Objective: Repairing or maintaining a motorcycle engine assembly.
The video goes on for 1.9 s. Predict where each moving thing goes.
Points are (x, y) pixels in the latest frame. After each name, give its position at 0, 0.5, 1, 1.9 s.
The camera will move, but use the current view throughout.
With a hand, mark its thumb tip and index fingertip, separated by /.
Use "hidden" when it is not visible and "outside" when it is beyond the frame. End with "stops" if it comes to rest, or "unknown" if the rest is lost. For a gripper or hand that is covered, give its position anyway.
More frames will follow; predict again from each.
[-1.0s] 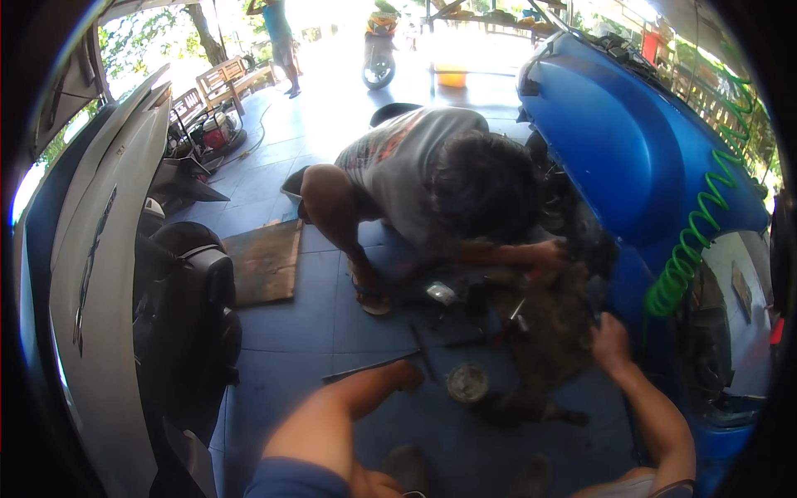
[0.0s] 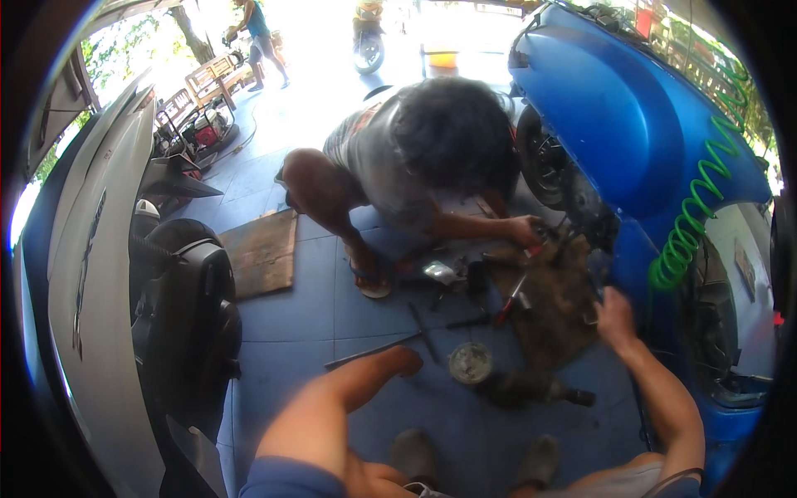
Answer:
left hand: (406, 374)/(401, 371) (410, 372)/(410, 370) (411, 374)/(413, 371) (397, 358)/(404, 351)

